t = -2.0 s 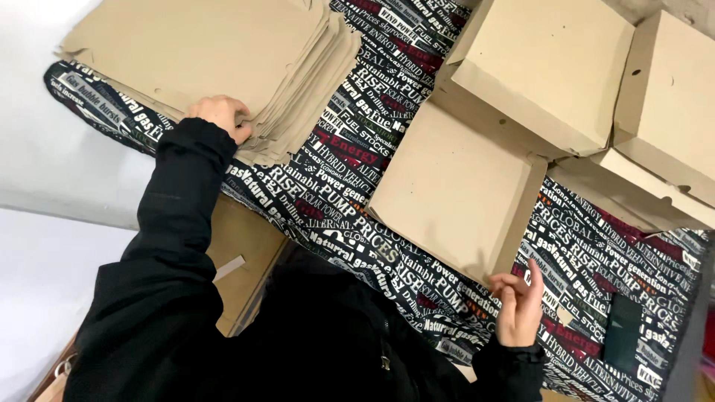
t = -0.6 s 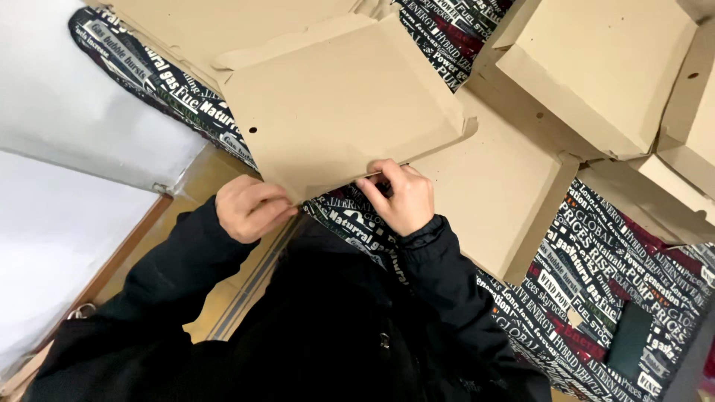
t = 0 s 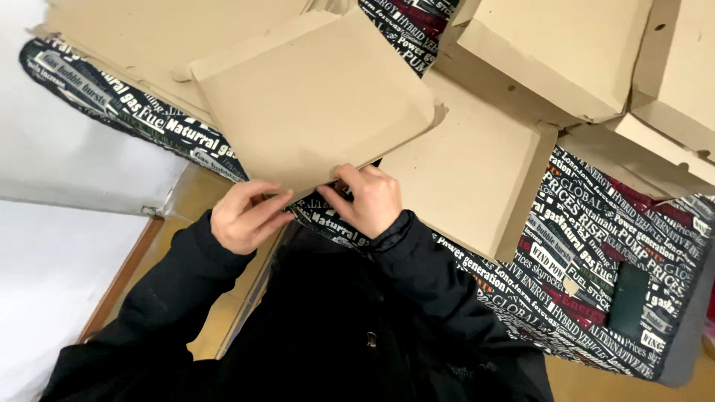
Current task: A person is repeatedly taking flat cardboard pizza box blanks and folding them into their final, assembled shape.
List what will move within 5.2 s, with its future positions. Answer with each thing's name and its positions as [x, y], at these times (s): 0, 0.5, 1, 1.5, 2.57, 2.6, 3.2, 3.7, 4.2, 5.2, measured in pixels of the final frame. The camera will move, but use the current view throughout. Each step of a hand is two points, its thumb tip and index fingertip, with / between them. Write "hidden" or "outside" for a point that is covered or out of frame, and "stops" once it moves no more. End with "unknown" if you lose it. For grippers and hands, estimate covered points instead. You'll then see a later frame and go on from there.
brown cardboard pizza box lid blank: [313, 100] [326, 86] [368, 88] [386, 66] [482, 162] [480, 164] [459, 172] [469, 177] [686, 266] outside
brown cardboard pizza box base tray: [475, 162] [475, 162] [475, 162] [475, 162] hidden hidden hidden hidden [477, 163] [505, 195]
left hand: [294, 208]/[292, 194] [285, 203]/[274, 205] [306, 221]/[305, 223] [312, 221]/[316, 230] outside outside [393, 22]/[410, 10] [400, 51]/[428, 54] [390, 225]/[405, 177] [374, 229]/[372, 225]
right hand: [320, 188]/[336, 179] [440, 154]/[480, 138] [531, 204]/[539, 178] [545, 222]/[543, 193] [521, 280]/[518, 247] [519, 279]/[517, 246] [509, 274]/[498, 241] [530, 287]/[522, 251] outside outside

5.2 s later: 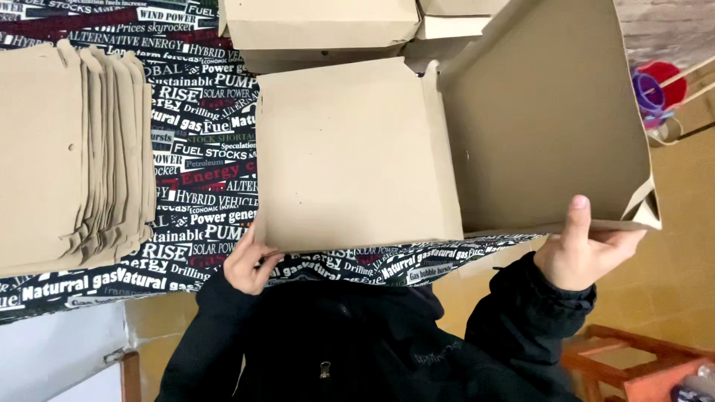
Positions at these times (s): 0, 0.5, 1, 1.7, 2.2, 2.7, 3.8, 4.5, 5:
brown cardboard pizza box lid blank: [542, 123] [482, 152] [463, 140] [486, 139] [385, 145] [373, 158] [365, 160] stops
brown cardboard pizza box base tray: [352, 156] [317, 162] [314, 178] [349, 171] [319, 224] hidden hidden hidden hidden
left hand: [279, 253]/[275, 250] [251, 269]/[247, 267] [257, 275]/[253, 277] [301, 254]/[288, 253] [320, 244]/[310, 237] [319, 237]/[296, 220] [319, 82]/[284, 93] [304, 84]/[294, 78] [286, 74]/[289, 70]
right hand: [581, 196]/[636, 183] [533, 165]/[552, 168] [518, 174]/[504, 165] [478, 224]/[541, 205] [344, 217]/[337, 189] [322, 239]/[304, 209] [445, 189]/[457, 180] [439, 193]/[451, 184] [439, 192]/[457, 169]

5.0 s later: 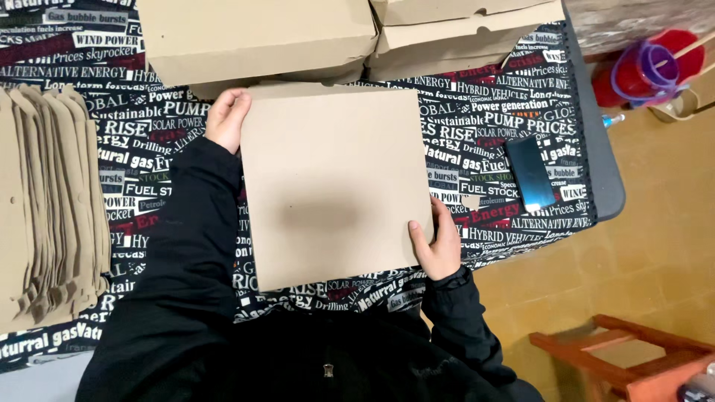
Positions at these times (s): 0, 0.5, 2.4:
left hand: [242, 95]/[245, 90] [238, 108]/[242, 116] unknown
right hand: [412, 223]/[432, 195] [413, 232]/[434, 202] [360, 208]/[361, 194]

